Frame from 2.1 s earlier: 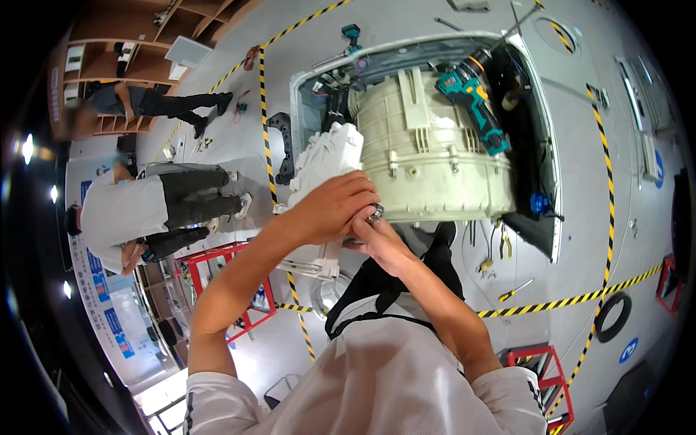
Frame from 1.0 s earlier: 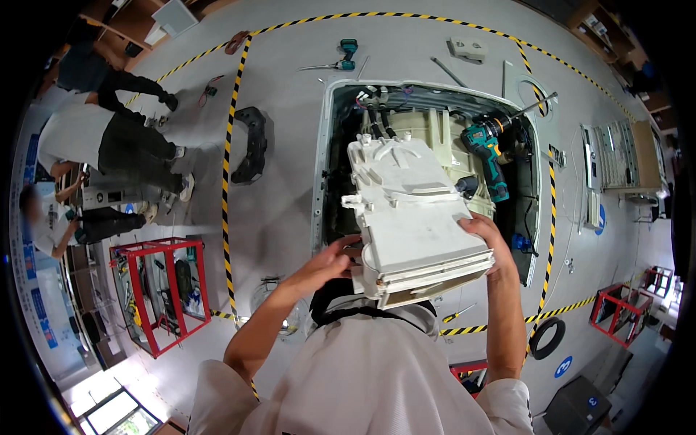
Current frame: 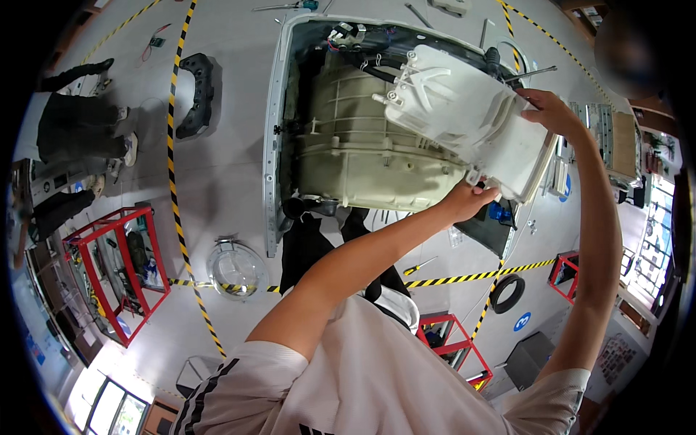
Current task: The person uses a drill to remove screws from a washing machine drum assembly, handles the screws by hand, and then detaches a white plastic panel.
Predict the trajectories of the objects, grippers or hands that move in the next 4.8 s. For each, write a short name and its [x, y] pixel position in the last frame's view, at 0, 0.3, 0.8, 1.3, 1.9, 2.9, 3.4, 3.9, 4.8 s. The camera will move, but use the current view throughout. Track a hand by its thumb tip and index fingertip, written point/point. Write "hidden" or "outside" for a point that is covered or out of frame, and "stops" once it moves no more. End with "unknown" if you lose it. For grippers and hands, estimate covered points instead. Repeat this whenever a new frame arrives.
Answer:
white plastic detergent dispenser housing: [474, 122] [475, 115] [460, 113] [463, 127] [465, 131] [466, 120] [465, 127] stops
left hand: [499, 194]/[492, 182] [500, 187]/[500, 174] [388, 240]/[390, 243] [345, 199]/[358, 205] [344, 179]/[356, 206] [344, 179]/[354, 206] stops
right hand: [529, 116]/[520, 93] [494, 159]/[485, 153] [479, 152]/[475, 152] [472, 166]/[464, 169] [453, 176]/[454, 177] [476, 159]/[461, 167] [398, 179]/[402, 176] [385, 168]/[392, 168] [388, 164]/[393, 166]

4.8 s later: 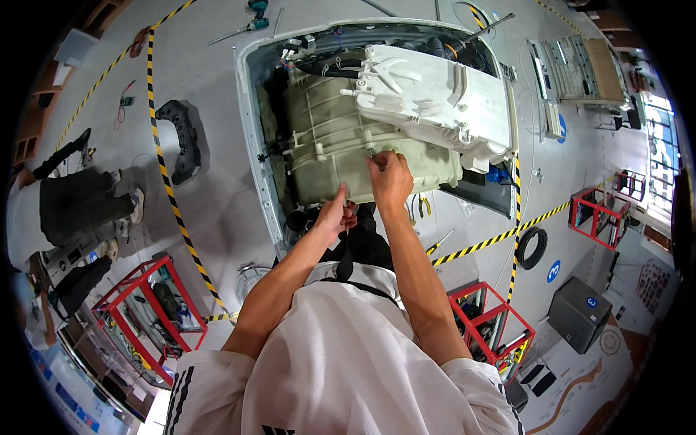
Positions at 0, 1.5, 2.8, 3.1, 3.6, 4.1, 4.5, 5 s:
right hand: [374, 157]/[381, 158] [374, 159]/[382, 159] [373, 157]/[382, 158] [372, 158]/[380, 158] [373, 158]/[381, 159] [373, 157]/[380, 159] [384, 183]/[388, 178] [484, 195]/[482, 188]

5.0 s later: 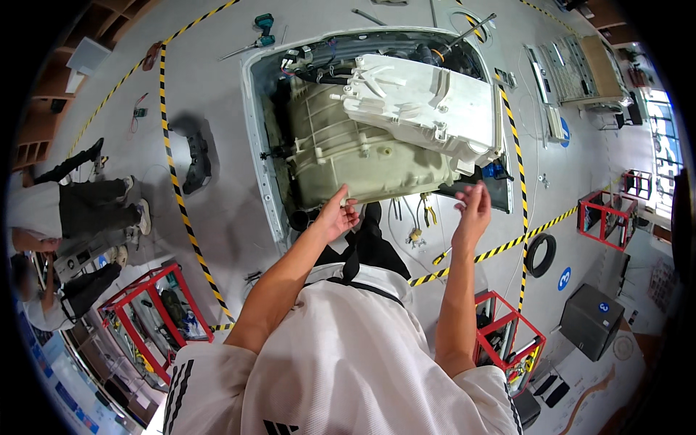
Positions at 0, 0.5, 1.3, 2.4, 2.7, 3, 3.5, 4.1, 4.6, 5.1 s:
left hand: [345, 185]/[354, 202] [342, 193]/[352, 206] [330, 249]/[331, 252] [284, 274]/[283, 277] [300, 288]/[298, 294] [344, 297]/[338, 296] [327, 301]/[321, 302] [335, 307]/[331, 310] [334, 295]/[327, 296] [411, 248]/[410, 241]
right hand: [478, 188]/[477, 182] [502, 159]/[486, 154] [492, 137]/[473, 128] [429, 309]/[425, 312] [424, 322]/[423, 322] [426, 327]/[424, 328] [429, 315]/[426, 315] [430, 322]/[427, 322] [423, 327]/[420, 326] [405, 311]/[402, 311]

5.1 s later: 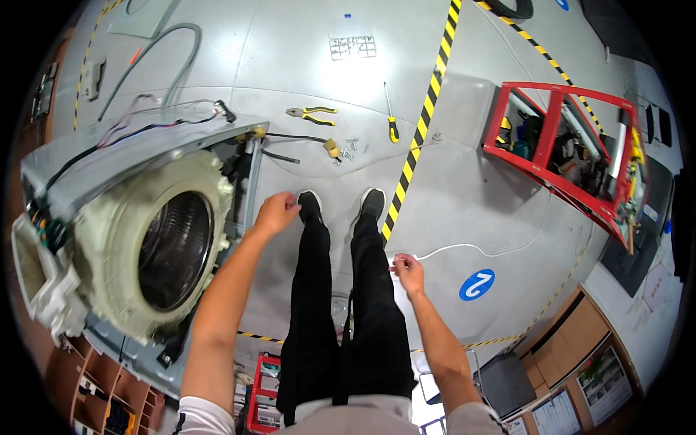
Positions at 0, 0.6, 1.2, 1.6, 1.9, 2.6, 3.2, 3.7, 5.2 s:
small metal socket bit: hidden hidden hidden [346, 275] [281, 338] [184, 364] [187, 403] [182, 404] [178, 398]
silver screw: hidden hidden hidden [362, 271] [287, 341] [158, 266] [140, 328] [140, 318] hidden
left hand: [297, 208]/[293, 199] [354, 144]/[348, 136] [365, 157]/[362, 157] [358, 275]/[356, 271] [290, 343]/[292, 335] [187, 362]/[192, 363] [184, 403]/[195, 403] [179, 401]/[186, 403] [172, 393]/[185, 398]
right hand: [396, 258]/[395, 258] [389, 204]/[387, 203] [398, 214]/[397, 214] [361, 269]/[358, 264] [288, 341]/[287, 329] [160, 274]/[166, 258] [145, 333]/[143, 327] [141, 318]/[139, 318] [137, 330]/[135, 326]

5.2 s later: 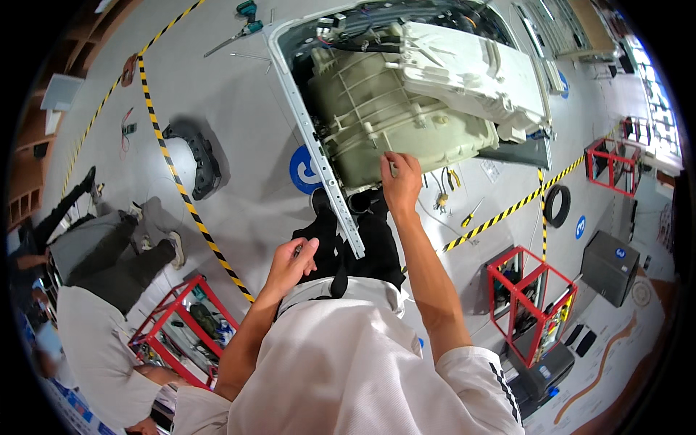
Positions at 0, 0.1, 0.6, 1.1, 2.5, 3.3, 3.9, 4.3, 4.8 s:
small metal socket bit: [297, 251] [304, 240] [339, 190] [367, 151] [356, 154] [356, 154] [360, 153] hidden hidden
left hand: [314, 240]/[312, 259] [316, 230]/[317, 253] [378, 165]/[381, 173] [373, 152]/[369, 161] [371, 147]/[364, 154] stops
right hand: [386, 158]/[389, 154] [402, 171]/[404, 169] [424, 173]/[397, 167] [439, 169]/[415, 154] [435, 167]/[413, 152] [437, 166]/[413, 151] [439, 164]/[416, 148] stops

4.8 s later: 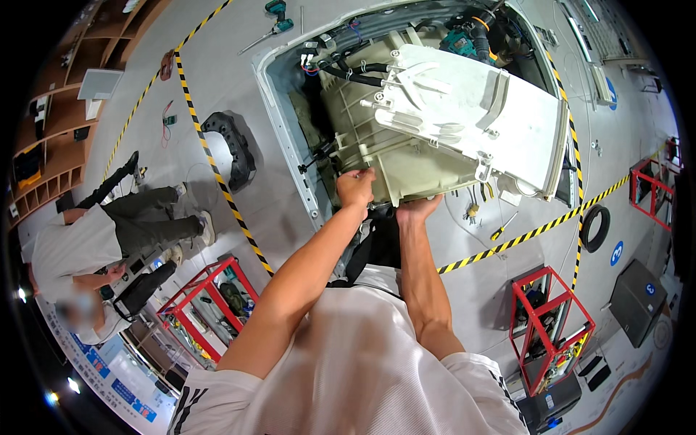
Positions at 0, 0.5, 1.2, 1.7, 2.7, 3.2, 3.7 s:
cream washing machine drum: [405, 128] [406, 125] [407, 122] [431, 113] [429, 124] stops
small metal socket bit: hidden hidden [369, 275] [368, 288] [363, 308] [429, 326] [458, 333]
left hand: [374, 167]/[370, 173] [374, 173]/[374, 179] [383, 257]/[395, 256] [378, 271]/[389, 268] [369, 297]/[383, 299] [432, 318]/[442, 315] [456, 329]/[465, 318]
right hand: [446, 187]/[427, 165] [443, 186]/[424, 166] [445, 184]/[421, 174] [453, 212]/[429, 196] [440, 287]/[429, 276] [434, 330]/[441, 322] [459, 342]/[467, 333]

